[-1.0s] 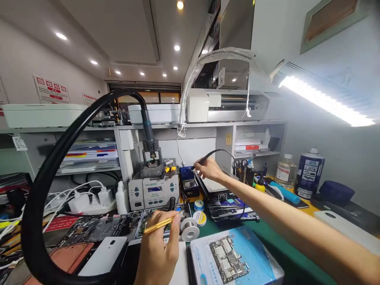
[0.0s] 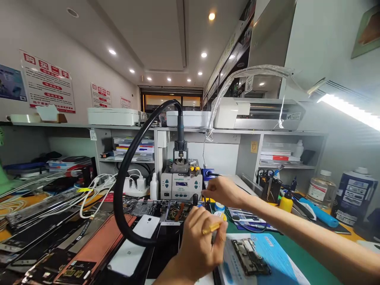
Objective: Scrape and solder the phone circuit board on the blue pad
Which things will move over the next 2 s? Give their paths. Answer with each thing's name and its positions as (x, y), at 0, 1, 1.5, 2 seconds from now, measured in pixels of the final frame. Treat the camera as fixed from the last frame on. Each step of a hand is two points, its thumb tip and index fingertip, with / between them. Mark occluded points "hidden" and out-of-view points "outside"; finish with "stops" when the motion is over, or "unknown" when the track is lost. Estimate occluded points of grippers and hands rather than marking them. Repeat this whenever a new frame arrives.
gold-handled scraper knife: (212, 228) (198, 208) (257, 212) (272, 215)
left hand: (227, 227)/(221, 225) (211, 219)/(206, 216) (256, 233)/(242, 231) (185, 141)/(179, 139)
right hand: (204, 195)/(205, 192) (173, 176)/(175, 174) (252, 215)/(254, 231) (262, 207)/(263, 219)

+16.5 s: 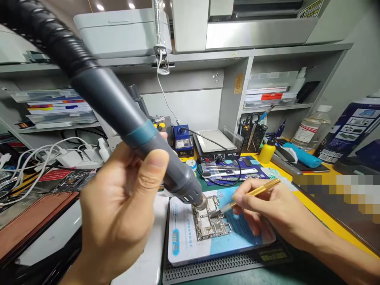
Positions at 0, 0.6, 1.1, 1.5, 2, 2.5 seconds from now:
gold-handled scraper knife: (248, 196) (253, 185) (173, 138) hidden hidden hidden
right hand: (229, 193)/(236, 209) (238, 182)/(243, 193) (173, 160)/(168, 158) (129, 173)/(130, 165) (123, 176)/(126, 168) (119, 178)/(123, 169)

